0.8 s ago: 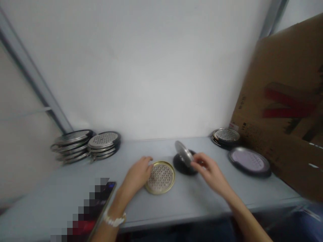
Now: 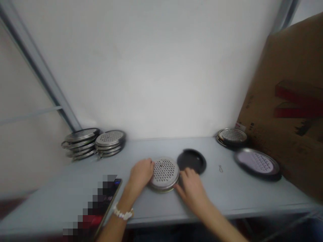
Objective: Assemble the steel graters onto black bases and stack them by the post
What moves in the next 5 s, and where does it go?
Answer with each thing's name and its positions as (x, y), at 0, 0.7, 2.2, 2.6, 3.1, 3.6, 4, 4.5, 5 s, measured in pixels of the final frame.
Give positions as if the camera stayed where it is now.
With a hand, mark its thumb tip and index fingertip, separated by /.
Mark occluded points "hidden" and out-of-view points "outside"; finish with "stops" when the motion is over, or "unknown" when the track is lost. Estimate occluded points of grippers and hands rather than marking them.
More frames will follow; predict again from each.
small perforated steel grater lid: (165, 172) (164, 176) (174, 171) (176, 172) (178, 174) (178, 166) hidden hidden hidden
small round black base: (192, 161) (192, 161) (188, 161) (187, 165) (185, 173) (185, 167) (180, 168) (182, 170) (184, 165)
left hand: (153, 162)/(152, 167) (161, 169)/(158, 168) (172, 195)/(169, 160) (175, 196)/(173, 163) (178, 198)/(176, 162) (179, 179)/(177, 162) (169, 160)/(170, 167) (177, 184)/(179, 168) (197, 198)/(203, 200)
right hand: (178, 184)/(178, 177) (176, 190)/(174, 172) (193, 166)/(193, 157) (193, 169)/(191, 160) (192, 171)/(186, 166) (194, 163)/(189, 156) (187, 169)/(190, 152) (208, 162)/(204, 155) (211, 172)/(205, 172)

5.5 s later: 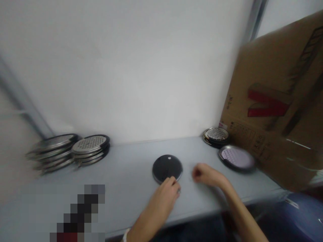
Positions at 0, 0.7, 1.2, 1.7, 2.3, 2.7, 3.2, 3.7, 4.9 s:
small metal clip hook: hidden (176, 177) (171, 181) (172, 180) (172, 179) (174, 183) (173, 178) (174, 172) hidden
small metal ring: (179, 192) (174, 177) (169, 180) (170, 177) (171, 174) (170, 175) (172, 172) (171, 170) hidden
left hand: (178, 193)/(182, 195) (177, 181)/(175, 178) (170, 180)/(175, 184) (172, 185)/(177, 184) (172, 176)/(169, 174) (175, 175)/(168, 172) (175, 173)/(169, 170) (174, 170)/(166, 170) (161, 178)/(164, 182)
right hand: (197, 181)/(194, 182) (178, 178)/(178, 180) (168, 187)/(170, 185) (168, 190)/(173, 198) (173, 179)/(173, 190) (174, 179)/(173, 189) (174, 177)/(173, 187) (175, 175)/(172, 184) (169, 181)/(165, 184)

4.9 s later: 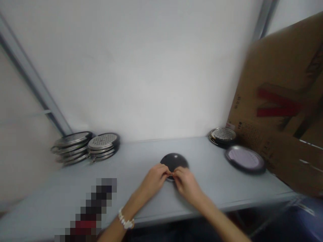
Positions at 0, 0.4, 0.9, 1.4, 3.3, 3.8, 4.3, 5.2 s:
small round black base: (174, 165) (174, 165) (174, 165) (176, 165) hidden (134, 147) stops
lilac perforated disc: (245, 159) (245, 159) (245, 159) (245, 159) (245, 159) (243, 157) (198, 159) (181, 166)
large round black base: (247, 163) (247, 163) (247, 163) (247, 163) (247, 163) (244, 163) (202, 165) (202, 163)
right hand: (175, 177)/(171, 180) (174, 178)/(168, 178) (176, 177)/(170, 177) (179, 178)/(175, 180) (197, 160)/(195, 159) (252, 164)/(253, 160) (214, 159)/(209, 149) (212, 163)/(203, 158)

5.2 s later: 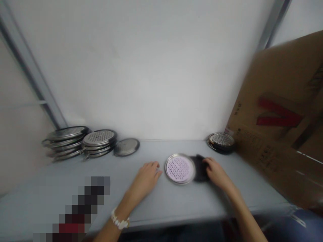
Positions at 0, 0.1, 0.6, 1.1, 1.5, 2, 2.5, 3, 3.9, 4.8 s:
lilac perforated disc: (178, 169) (176, 172) (162, 174) (164, 180) (164, 183) (168, 178) (185, 164) (187, 163) (169, 180) (161, 184)
large perforated steel grater lid: (180, 169) (178, 173) (165, 178) (165, 180) (162, 184) (159, 191) (162, 181) (147, 155) (145, 150) (140, 150)
round steel tray: (181, 172) (178, 175) (165, 180) hidden hidden hidden (162, 184) stops
left hand: (161, 171)/(160, 169) (163, 171)/(164, 163) (150, 170)/(156, 166) (154, 169)/(160, 168) (158, 168)/(160, 169) (165, 163)/(165, 159) (150, 167)/(153, 168) (131, 154)/(134, 151) (139, 154)/(140, 153) (132, 154)/(133, 152)
right hand: (209, 168)/(200, 162) (207, 169)/(198, 162) (211, 165)/(203, 160) (170, 193)/(168, 171) (167, 200)/(166, 170) (163, 201)/(168, 162) (179, 178)/(186, 152) (182, 175)/(188, 152) (165, 202)/(169, 167) (164, 180)/(164, 169)

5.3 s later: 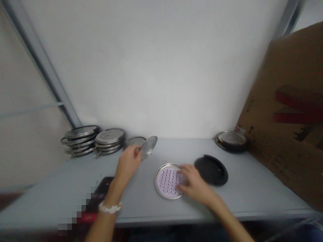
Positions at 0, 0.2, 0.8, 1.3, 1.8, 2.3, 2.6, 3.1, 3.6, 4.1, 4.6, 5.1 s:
large perforated steel grater lid: (148, 147) (148, 147) (149, 147) (148, 150) (165, 156) (166, 161) (167, 166) (166, 170) (164, 171) (167, 168) (169, 171) (168, 178)
left hand: (140, 151)/(140, 149) (140, 151)/(141, 150) (141, 151)/(142, 150) (139, 150)/(140, 148) (150, 152)/(151, 152) (153, 161)/(154, 160) (150, 171)/(152, 170) (156, 165)/(157, 159) (153, 163)/(153, 157) (158, 164)/(157, 160) (160, 171)/(160, 161) (161, 176)/(163, 163)
right hand: (179, 187)/(176, 174) (175, 188)/(173, 174) (180, 184)/(175, 173) (174, 194)/(172, 173) (174, 209)/(172, 173) (178, 197)/(176, 168) (179, 197)/(176, 174) (179, 192)/(178, 172) (177, 197)/(177, 169) (173, 196)/(174, 169) (179, 184)/(179, 177) (176, 203)/(174, 172)

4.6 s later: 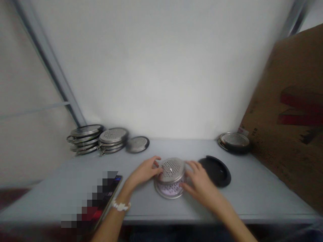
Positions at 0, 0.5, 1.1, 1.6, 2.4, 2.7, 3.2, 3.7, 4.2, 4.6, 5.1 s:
large perforated steel grater lid: (171, 171) (170, 177) (171, 177) (171, 179) (176, 180) (181, 182) (189, 181) (188, 181) (190, 181) (190, 182) (191, 170)
large round black base: (214, 171) (214, 171) (214, 171) (214, 171) (213, 171) (208, 169) (196, 174) (196, 174) (197, 178) (196, 180) (197, 170)
left hand: (162, 170)/(162, 161) (163, 176)/(165, 163) (167, 183)/(167, 161) (165, 187)/(167, 167) (172, 202)/(173, 165) (178, 206)/(178, 167) (192, 207)/(186, 169) (191, 207)/(187, 170) (192, 206)/(188, 169) (190, 210)/(185, 170) (191, 188)/(187, 165)
right hand: (181, 184)/(181, 177) (178, 203)/(176, 172) (180, 200)/(176, 171) (179, 201)/(177, 172) (222, 164)/(221, 159) (215, 159)/(210, 152) (198, 163)/(196, 165) (196, 164)/(197, 165) (198, 165)/(195, 165) (197, 162)/(195, 167) (206, 153)/(197, 153)

